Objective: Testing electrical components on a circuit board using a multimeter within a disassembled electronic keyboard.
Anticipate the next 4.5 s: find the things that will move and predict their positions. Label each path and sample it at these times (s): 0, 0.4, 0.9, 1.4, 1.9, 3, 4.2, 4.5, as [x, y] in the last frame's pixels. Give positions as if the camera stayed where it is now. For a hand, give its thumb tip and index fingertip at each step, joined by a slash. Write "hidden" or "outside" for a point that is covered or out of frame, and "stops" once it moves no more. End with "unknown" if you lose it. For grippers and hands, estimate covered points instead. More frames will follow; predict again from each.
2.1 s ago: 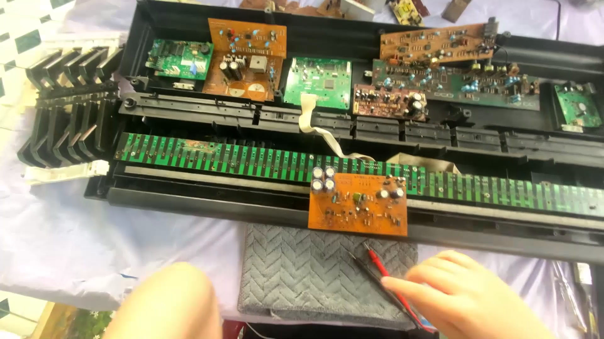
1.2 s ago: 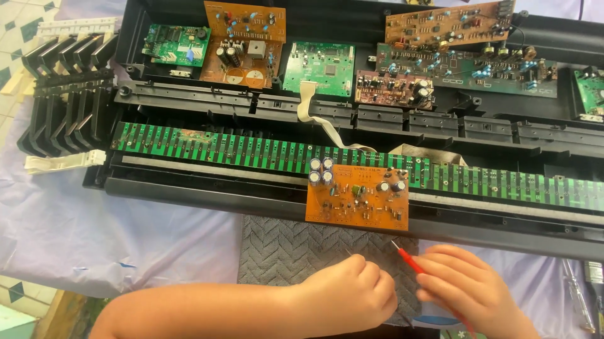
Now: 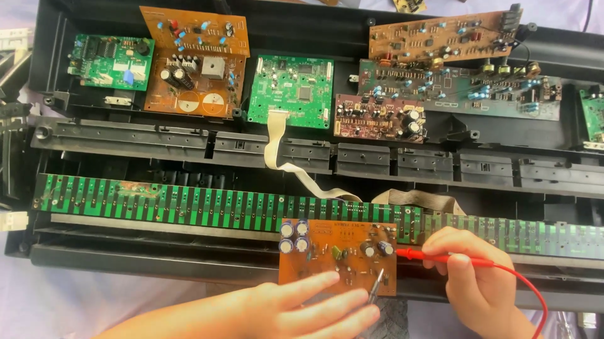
red multimeter probe: [438, 258] [435, 259] [436, 279] [442, 273] [444, 259] [441, 269] [441, 278] [441, 278]
left hand: [349, 326]/[370, 312] [365, 316]/[356, 318] [359, 323]/[350, 323] [351, 320]/[351, 320] [354, 321]/[359, 315] [345, 319]/[370, 309] [351, 316]/[372, 309] [351, 318]/[373, 310]
right hand: [455, 254]/[426, 253] [454, 253]/[423, 254] [451, 279]/[424, 270] [469, 286]/[434, 266] [463, 254]/[428, 257] [456, 261]/[426, 263] [447, 277]/[427, 273] [447, 277]/[428, 273]

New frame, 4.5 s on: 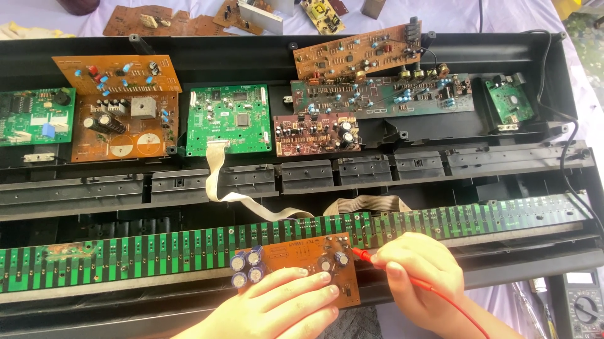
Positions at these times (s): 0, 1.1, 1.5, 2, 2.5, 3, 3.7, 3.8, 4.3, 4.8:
red multimeter probe: [389, 267] [387, 270] [387, 269] [387, 273] [388, 281] [386, 281] [385, 289] [383, 288] [389, 288] [393, 279]
left hand: [316, 326]/[335, 313] [316, 324]/[335, 313] [317, 324]/[335, 311] [317, 320]/[335, 311] [315, 323]/[332, 312] [323, 319]/[327, 318] [324, 331]/[329, 328] stops
right hand: [394, 265]/[380, 264] [393, 266]/[378, 263] [393, 265]/[378, 262] [392, 271]/[377, 268] [391, 279]/[377, 277] [388, 282]/[375, 277] [388, 295]/[372, 282] [386, 299]/[370, 282] [391, 295]/[377, 283] [398, 281]/[383, 274]

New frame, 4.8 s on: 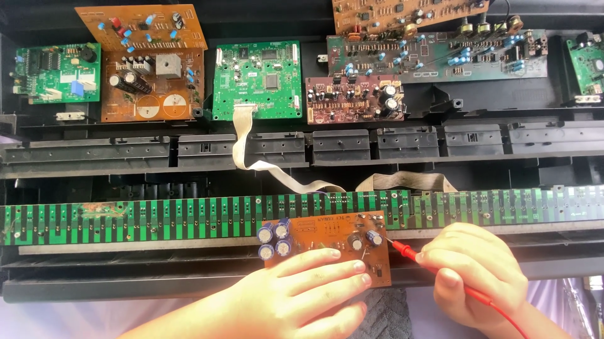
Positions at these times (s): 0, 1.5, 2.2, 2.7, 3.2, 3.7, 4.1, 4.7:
red multimeter probe: [436, 268] [414, 284] [411, 286] [410, 285] [416, 283] [425, 283] [425, 281] [420, 286]
left hand: [356, 314]/[357, 313] [352, 318]/[356, 310] [349, 310]/[351, 302] [342, 311]/[349, 304] [338, 307]/[354, 297] [343, 313]/[347, 305] [345, 314]/[348, 307] [344, 317]/[347, 311]
right hand: [444, 272]/[423, 261] [420, 307]/[399, 275] [415, 302]/[397, 273] [419, 300]/[399, 275] [424, 298]/[400, 272] [432, 286]/[410, 277] [431, 286]/[409, 278] [427, 300]/[402, 278]

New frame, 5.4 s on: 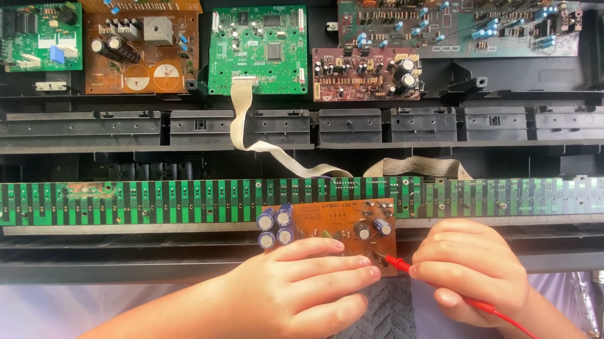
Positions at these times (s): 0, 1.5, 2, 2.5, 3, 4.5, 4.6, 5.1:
red multimeter probe: [434, 282] [421, 285] [420, 287] [413, 287] [408, 291] [402, 293] stops
left hand: [351, 313]/[354, 307] [344, 299]/[349, 291] [346, 297]/[350, 287] [337, 300]/[345, 290] [340, 308]/[346, 300] [337, 305]/[352, 295] [339, 304]/[351, 295] [335, 313]/[351, 302]
right hand: [443, 298]/[416, 272] [428, 307]/[401, 277] [422, 306]/[400, 278] [414, 317]/[394, 279] [409, 323]/[390, 283] [403, 326]/[387, 287] stops

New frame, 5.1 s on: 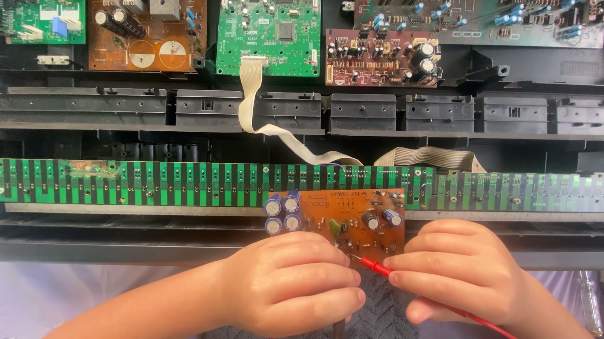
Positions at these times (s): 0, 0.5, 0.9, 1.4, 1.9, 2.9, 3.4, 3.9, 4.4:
red multimeter probe: [411, 285] [399, 275] [389, 287] [398, 280] [395, 285] [400, 275] [405, 274] [400, 262] [399, 264]
black multimeter probe: [341, 300] [328, 300] [307, 322] [303, 313] [302, 311] [312, 304] [310, 302] [311, 292] [312, 285]
left hand: [344, 302]/[360, 292] [331, 303]/[336, 302] outside [312, 325]/[313, 301] [311, 327]/[314, 301] [320, 324]/[328, 299] [318, 322]/[323, 301] [316, 327]/[320, 307] [316, 316]/[316, 304]
right hand: [412, 319]/[394, 277] [408, 305]/[390, 271] [393, 317]/[382, 284] [412, 306]/[398, 278] [404, 312]/[392, 281] [415, 303]/[397, 274] [419, 294]/[401, 269] [405, 279]/[398, 257] [403, 284]/[393, 258]

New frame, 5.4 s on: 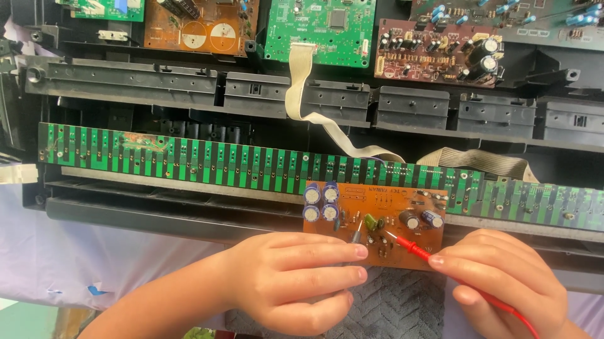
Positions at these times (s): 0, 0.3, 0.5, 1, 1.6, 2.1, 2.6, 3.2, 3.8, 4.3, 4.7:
left hand: [342, 301]/[339, 302] [345, 301]/[340, 303] [346, 306]/[342, 305] [350, 306]/[342, 305] [350, 301]/[342, 297] [349, 298]/[348, 291] [346, 298]/[348, 289] [349, 301]/[342, 297] [348, 301]/[346, 294] [348, 302]/[352, 290] [343, 289]/[352, 279]

